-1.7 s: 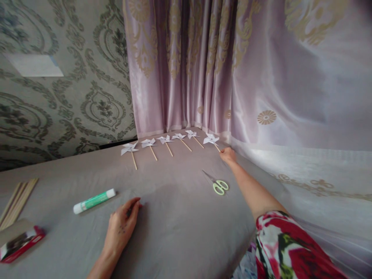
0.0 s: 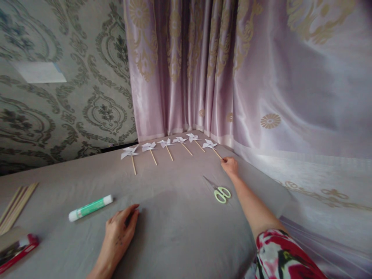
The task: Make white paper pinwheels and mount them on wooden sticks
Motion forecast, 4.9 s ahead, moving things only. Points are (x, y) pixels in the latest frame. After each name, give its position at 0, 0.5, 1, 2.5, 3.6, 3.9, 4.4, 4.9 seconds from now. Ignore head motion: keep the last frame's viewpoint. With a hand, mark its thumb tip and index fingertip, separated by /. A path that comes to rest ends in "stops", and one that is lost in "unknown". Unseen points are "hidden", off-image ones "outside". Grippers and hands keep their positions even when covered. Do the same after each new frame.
left hand: (138, 211)/(139, 207) (139, 212)/(140, 208) (139, 211)/(139, 208) (138, 211)/(139, 208) (137, 214)/(137, 224) (137, 215)/(130, 235) (139, 216)/(138, 226) (141, 219)/(137, 226)
right hand: (223, 161)/(223, 160) (224, 161)/(223, 160) (224, 160)/(223, 160) (227, 162)/(225, 161) (229, 159)/(225, 168) (194, 172)/(199, 185) (146, 208)/(146, 209) (144, 211)/(143, 209)

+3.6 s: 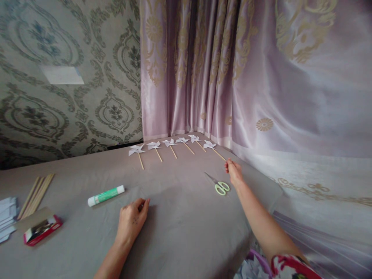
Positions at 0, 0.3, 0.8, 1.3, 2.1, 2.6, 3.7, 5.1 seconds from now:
white paper square: (6, 209) (6, 209) (6, 209) (6, 209) (6, 209) (6, 209) outside (148, 181)
left hand: (149, 200)/(148, 209) (149, 201)/(143, 218) (151, 202)/(149, 212) (152, 205)/(149, 212) (121, 216)/(121, 219) (28, 226)/(35, 224) outside (131, 190)/(137, 187)
right hand: (228, 157)/(225, 165) (198, 167)/(202, 178) (155, 197)/(155, 198) (153, 199)/(152, 198) (154, 203)/(156, 204) (154, 203)/(157, 204) (153, 203)/(156, 204) (151, 193)/(151, 197)

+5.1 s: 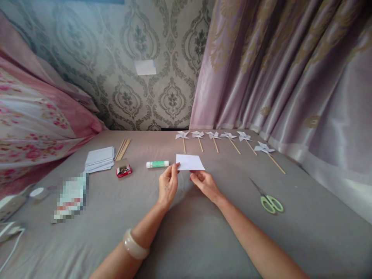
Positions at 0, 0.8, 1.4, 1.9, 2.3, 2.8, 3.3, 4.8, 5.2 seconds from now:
white paper square: (189, 162) (195, 168) (182, 160) (186, 156) (170, 147) (179, 146) (185, 148) stops
scissors with light green handles: (266, 198) (266, 198) (266, 197) (256, 187) (203, 175) (197, 181) stops
left hand: (176, 164)/(180, 164) (194, 181)/(190, 183) (187, 173)/(182, 175) (191, 168)/(185, 171) (178, 159)/(174, 164) (185, 157)/(181, 163) (190, 159)/(187, 165) stops
right hand: (191, 174)/(190, 176) (206, 171)/(207, 176) (266, 203)/(276, 210) (259, 196)/(263, 199) (195, 181)/(207, 185) (191, 181)/(200, 190) (193, 181)/(199, 192) (190, 184)/(203, 190) (191, 184)/(203, 190)

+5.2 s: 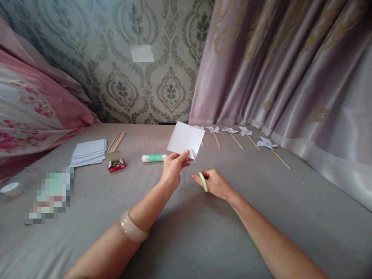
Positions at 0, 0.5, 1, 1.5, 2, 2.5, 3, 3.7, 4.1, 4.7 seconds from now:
white paper square: (186, 140) (194, 143) (193, 143) (193, 144) (193, 144) (183, 139) (196, 158) (202, 147) (183, 131) (190, 135)
scissors with light green handles: (201, 173) (203, 170) (202, 170) (202, 170) (202, 170) (218, 158) (221, 156) (227, 155) (204, 171) (201, 173)
left hand: (190, 151)/(187, 157) (198, 156)/(194, 161) (198, 155)/(193, 161) (196, 155)/(192, 160) (195, 154)/(192, 159) (181, 150)/(178, 152) (190, 160)/(191, 159) (205, 164)/(200, 168) (190, 149)/(185, 153) (195, 152)/(191, 157)
right hand: (192, 178)/(205, 185) (193, 174)/(204, 184) (192, 173)/(204, 183) (192, 174)/(205, 183) (192, 174)/(205, 183) (207, 158)/(209, 170) (209, 162)/(212, 165) (213, 157)/(218, 163) (199, 169)/(202, 182) (192, 177)/(203, 186)

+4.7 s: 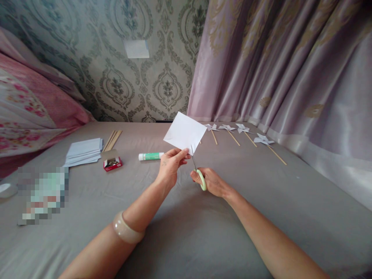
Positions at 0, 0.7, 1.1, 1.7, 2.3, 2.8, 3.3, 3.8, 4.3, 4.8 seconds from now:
white paper square: (185, 133) (186, 133) (186, 133) (185, 132) (196, 138) (195, 136) (195, 137) (195, 137) (195, 139) (191, 138)
scissors with light green handles: (197, 170) (197, 169) (197, 168) (198, 168) (202, 165) (201, 164) (201, 164) (202, 165) (200, 168) (222, 152)
left hand: (191, 150)/(187, 155) (192, 151)/(188, 155) (192, 150)/(188, 155) (192, 150)/(188, 155) (199, 156)/(196, 162) (199, 156)/(196, 161) (200, 156)/(196, 161) (198, 155)/(195, 160) (193, 151)/(190, 157) (185, 151)/(182, 153)
right hand: (188, 175)/(199, 183) (188, 174)/(201, 182) (188, 174)/(200, 182) (189, 173)/(202, 181) (196, 172)/(199, 176) (197, 172)/(201, 177) (197, 172)/(202, 177) (196, 172)/(202, 177) (194, 175)/(200, 179) (210, 151)/(209, 161)

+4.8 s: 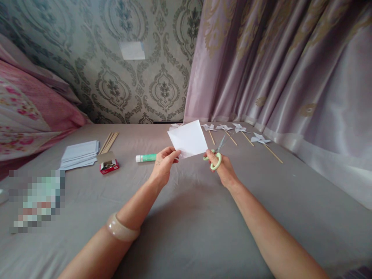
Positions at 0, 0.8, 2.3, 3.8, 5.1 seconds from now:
white paper square: (188, 139) (197, 150) (182, 135) (182, 134) (190, 139)
scissors with light green handles: (219, 153) (219, 152) (195, 171) (195, 170) (198, 167)
left hand: (182, 152)/(180, 154) (183, 151)/(183, 152) (188, 150)/(182, 155) (187, 150)/(181, 155) (194, 155)/(190, 160)
right hand: (207, 152)/(207, 162) (207, 156)/(213, 161) (186, 174)/(197, 184) (186, 175)/(199, 183) (189, 171)/(200, 180)

